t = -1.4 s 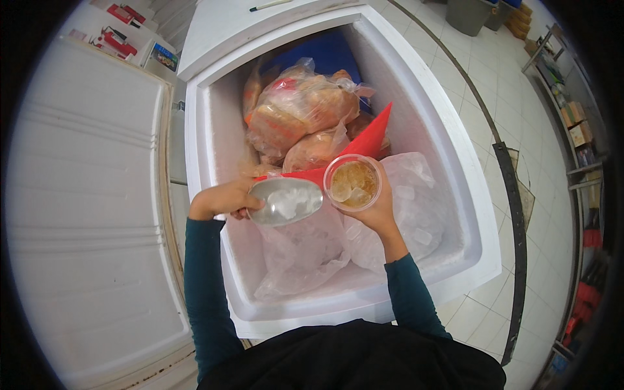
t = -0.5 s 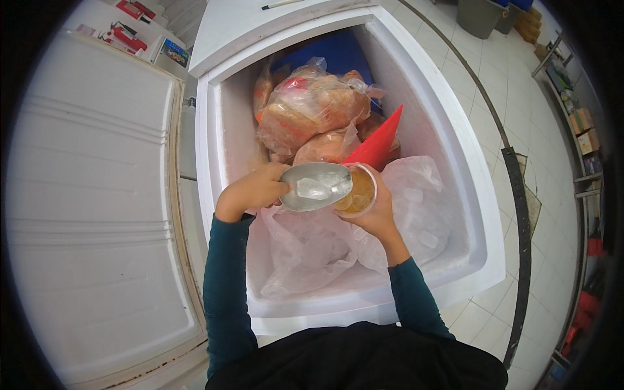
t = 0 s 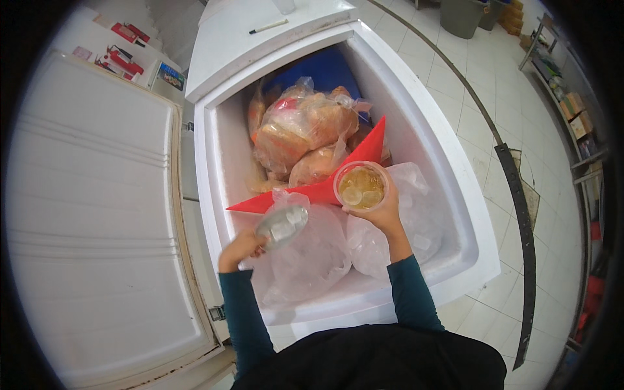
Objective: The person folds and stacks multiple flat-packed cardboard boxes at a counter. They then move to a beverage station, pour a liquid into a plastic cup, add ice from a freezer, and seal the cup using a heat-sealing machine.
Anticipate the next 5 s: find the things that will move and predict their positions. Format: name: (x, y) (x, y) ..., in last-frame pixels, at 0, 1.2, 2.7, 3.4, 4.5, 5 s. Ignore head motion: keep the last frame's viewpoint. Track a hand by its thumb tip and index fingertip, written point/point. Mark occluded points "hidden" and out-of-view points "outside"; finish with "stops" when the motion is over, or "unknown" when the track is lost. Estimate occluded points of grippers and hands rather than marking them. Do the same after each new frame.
clear plastic cup of iced tea: (361, 186) (454, 313) (585, 283) hidden hidden hidden
white chest freezer lid: (105, 222) hidden (284, 0) stops
right hand: (347, 207)/(369, 165) (418, 330)/(473, 284) (579, 286)/(589, 274) unknown

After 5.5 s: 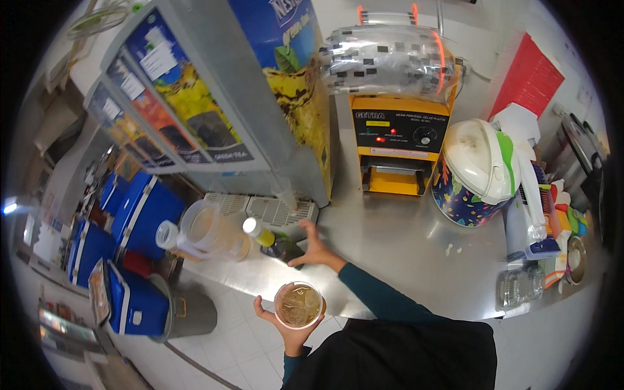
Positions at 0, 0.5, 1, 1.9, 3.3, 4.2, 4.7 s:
clear plastic cup of iced tea: (298, 305) (347, 208) (401, 178) hidden hidden hidden hidden
cup sealer sliding metal tray: (394, 170) (398, 187) (398, 203) (402, 176) (409, 166) stops
left hand: (325, 313)/(260, 295) (362, 227)/(322, 185) (413, 190)/(381, 154) (410, 194)/(378, 170) (442, 74)/(451, 46) (410, 86)/(410, 59) (403, 77)/(407, 28)
right hand: (294, 257)/(309, 217) (398, 213)/(404, 208) (392, 249)/(399, 236) (464, 17)/(453, 10) (407, 17)/(405, 11) (404, 19)/(403, 7) outside

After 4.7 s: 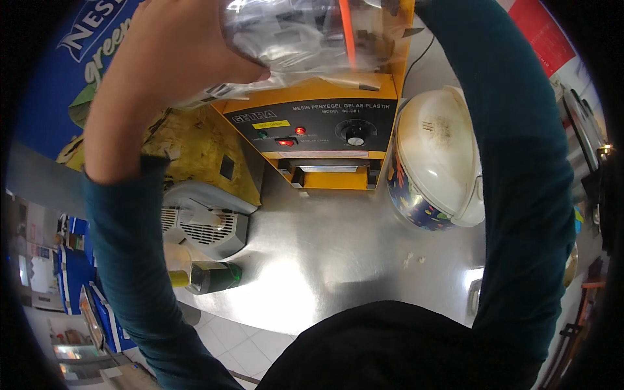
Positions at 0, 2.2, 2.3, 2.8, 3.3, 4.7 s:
cup sealer sliding metal tray: (330, 169) (330, 169) (330, 169) (330, 169) hidden (328, 213)
cup sealer lever with black grip: hidden (467, 252) (475, 280) (461, 275) hidden outside
left hand: (270, 48)/outside (295, 44)/(287, 54) (304, 58)/(288, 48) (338, 64)/(269, 12) (325, 52)/(270, 8) (316, 260)/(311, 247)
right hand: outside (533, 288)/(494, 254) (536, 286)/(499, 250) (540, 265)/(514, 227) unknown

